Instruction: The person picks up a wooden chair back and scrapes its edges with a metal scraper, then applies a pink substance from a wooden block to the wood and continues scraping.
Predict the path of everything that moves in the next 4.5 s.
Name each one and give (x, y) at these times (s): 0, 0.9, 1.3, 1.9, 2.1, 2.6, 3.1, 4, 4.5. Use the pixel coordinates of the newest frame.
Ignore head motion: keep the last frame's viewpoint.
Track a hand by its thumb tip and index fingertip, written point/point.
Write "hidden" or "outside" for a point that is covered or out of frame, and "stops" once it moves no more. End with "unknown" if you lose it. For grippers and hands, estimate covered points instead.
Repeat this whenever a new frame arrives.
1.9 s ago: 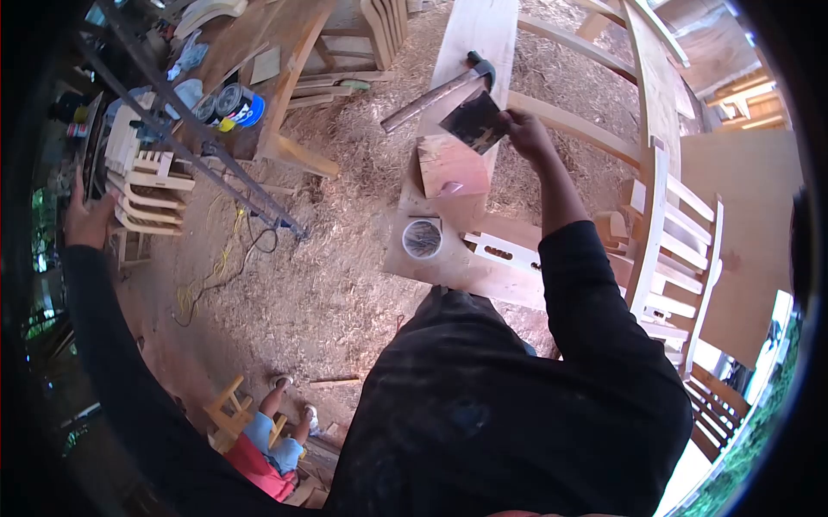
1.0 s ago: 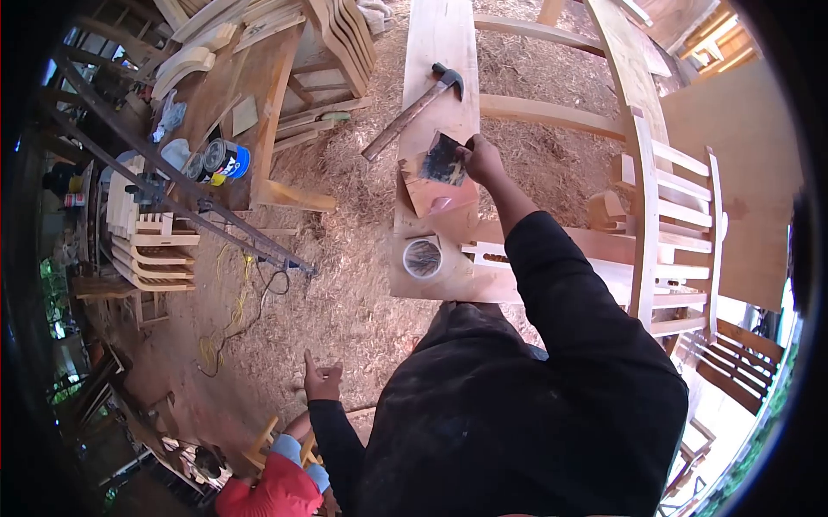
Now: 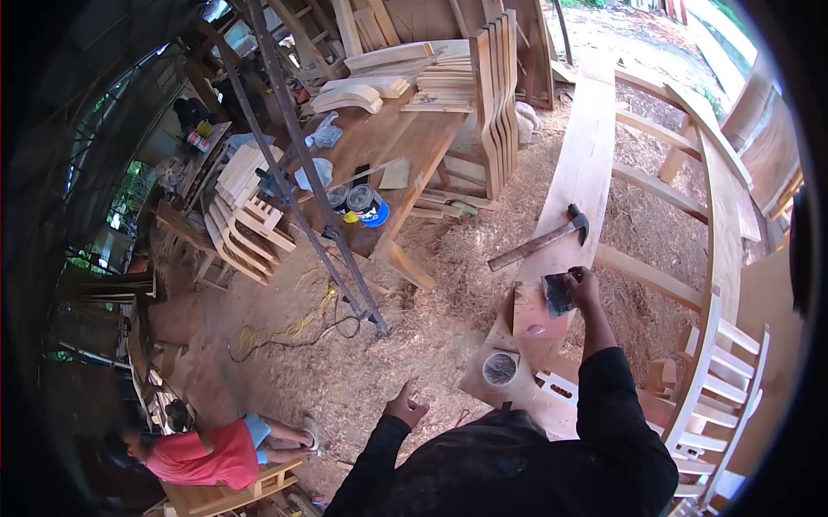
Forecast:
dark metal scraper: (558, 293) (600, 379) (583, 446) (580, 373) (523, 356) (483, 343) (472, 377) (563, 440) (515, 371)
square wooden block with pink putty: (537, 311) (537, 311) (539, 311) (501, 298) (445, 295) (398, 304) (442, 339) (476, 326) (506, 344)
left hand: (428, 408)/(406, 380) (482, 318)/(479, 302) (526, 300)/(520, 281) (489, 296)/(488, 292) (427, 274)/(442, 271) (368, 264)/(405, 264) (415, 272)/(461, 284) (452, 285)/(475, 291) (479, 321)/(509, 325)
right hand: (567, 275)/(572, 271) (617, 376)/(617, 370) (597, 451)/(601, 446) (596, 372)/(598, 360) (537, 349)/(536, 333) (487, 329)/(490, 323) (477, 372)/(485, 361) (562, 453)/(583, 436) (493, 391)/(501, 379)

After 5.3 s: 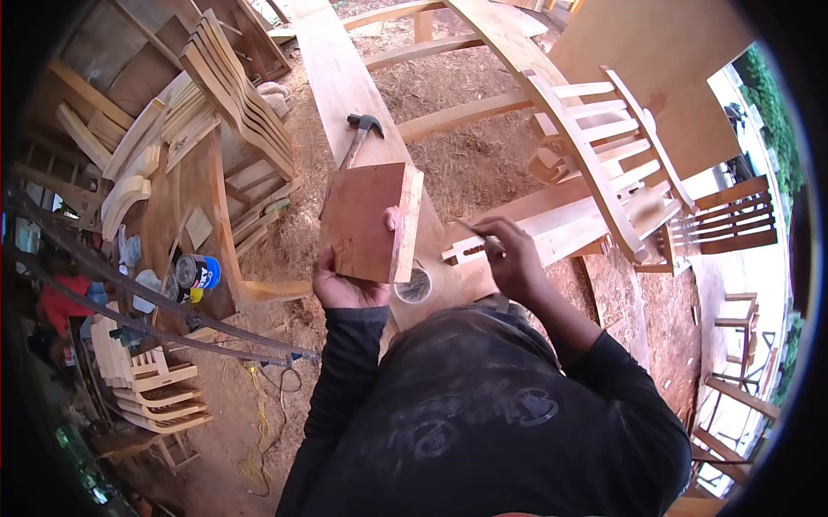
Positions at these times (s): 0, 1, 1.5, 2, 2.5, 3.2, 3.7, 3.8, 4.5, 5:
dark metal scraper: (476, 234) (488, 241) (493, 182) (419, 153) (382, 192) stops
square wooden block with pink putty: (370, 222) (370, 226) (394, 219) (390, 212) (393, 227) stops
left hand: (323, 244)/(350, 216) (322, 238)/(351, 215) (369, 217)/(372, 211) (368, 210)/(362, 214) (355, 232)/(354, 225) (350, 274)/(351, 277) (322, 235)/(324, 239) (328, 229)/(325, 230) (577, 261)/(585, 243) (607, 201)/(633, 192)
right hand: (486, 242)/(480, 230) (491, 233)/(496, 226) (512, 184)/(513, 170) (430, 141)/(423, 132) (382, 177)/(374, 167) (447, 183)/(449, 169) (528, 284)/(527, 280) (529, 288)/(528, 282) (616, 322)/(612, 316) (669, 224)/(655, 220)

